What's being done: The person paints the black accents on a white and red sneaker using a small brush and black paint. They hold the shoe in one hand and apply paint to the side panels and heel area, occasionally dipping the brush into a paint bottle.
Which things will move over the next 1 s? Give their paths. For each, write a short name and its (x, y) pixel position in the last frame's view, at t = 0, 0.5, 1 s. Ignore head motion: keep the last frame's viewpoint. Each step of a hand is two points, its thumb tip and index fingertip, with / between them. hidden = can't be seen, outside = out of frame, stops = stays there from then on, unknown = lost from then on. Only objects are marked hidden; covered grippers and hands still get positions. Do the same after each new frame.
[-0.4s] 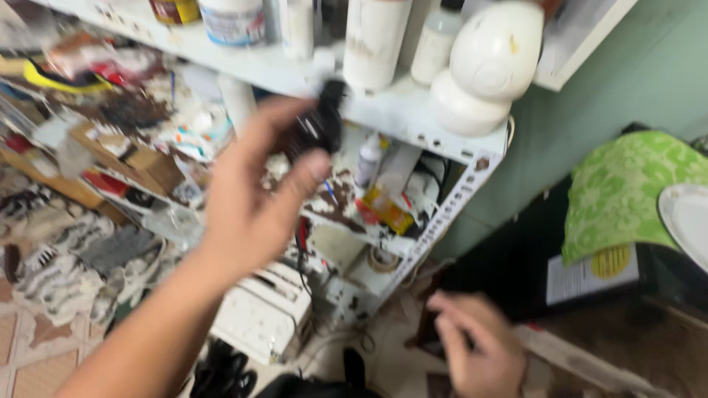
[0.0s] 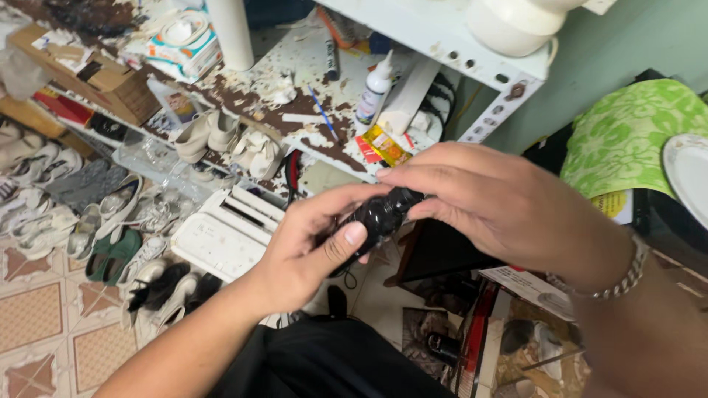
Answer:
small black paint bottle: (379, 217) (364, 212) (379, 188)
left hand: (366, 227)/(385, 190) (369, 219)/(336, 196) (373, 198)/(345, 175)
right hand: (410, 225)/(386, 170) (395, 203)/(416, 193) (410, 175)/(415, 146)

